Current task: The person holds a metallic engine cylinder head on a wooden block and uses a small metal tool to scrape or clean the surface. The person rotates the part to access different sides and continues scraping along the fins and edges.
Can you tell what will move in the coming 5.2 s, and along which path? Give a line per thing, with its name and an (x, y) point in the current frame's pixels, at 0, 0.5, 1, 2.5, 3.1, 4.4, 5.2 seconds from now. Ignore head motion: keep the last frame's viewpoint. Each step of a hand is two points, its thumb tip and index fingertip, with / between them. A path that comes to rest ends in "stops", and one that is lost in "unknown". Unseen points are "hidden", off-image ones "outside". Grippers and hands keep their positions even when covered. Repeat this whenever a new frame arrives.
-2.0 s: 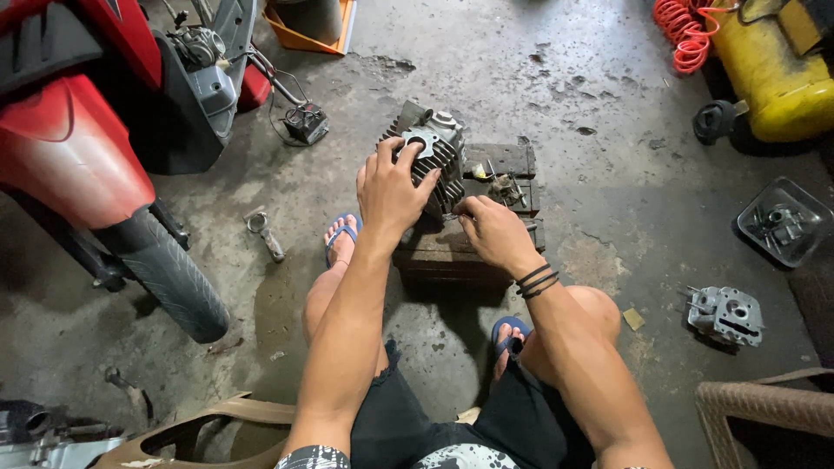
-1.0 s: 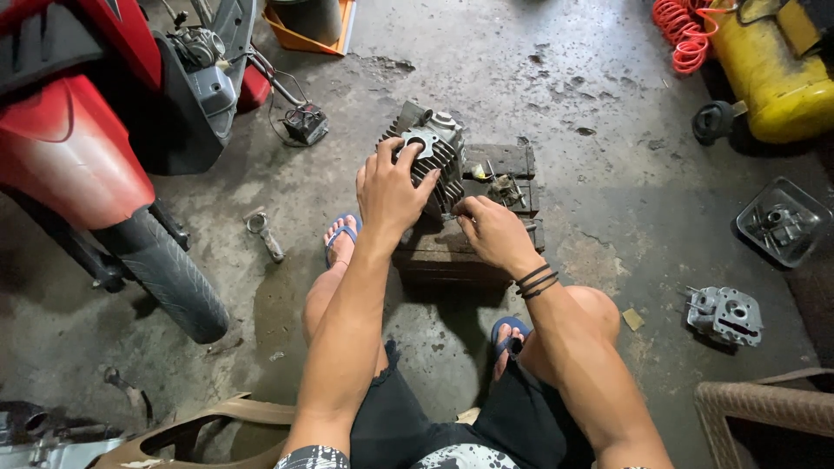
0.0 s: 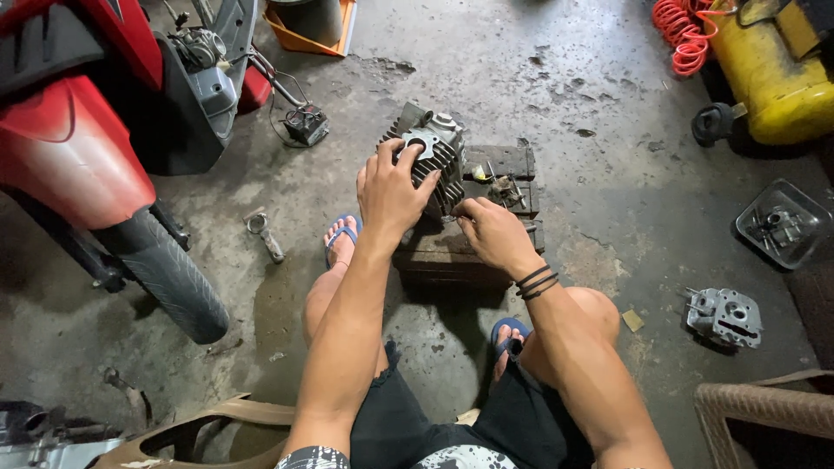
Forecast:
small metal scraping tool: (452, 218) (452, 218) (452, 218) (452, 216) (468, 205) (443, 205) (445, 203)
left hand: (436, 176)/(419, 150) (436, 175)/(419, 149) (436, 175)/(419, 149) (420, 169)/(401, 142) (421, 175)/(402, 146) (416, 163)/(410, 147) (418, 164)/(411, 149)
right hand: (460, 222)/(458, 216) (460, 222)/(457, 216) (458, 223)/(457, 217) (458, 218)/(458, 214) (468, 207)/(474, 204) (449, 211)/(454, 213) (448, 209)/(452, 213)

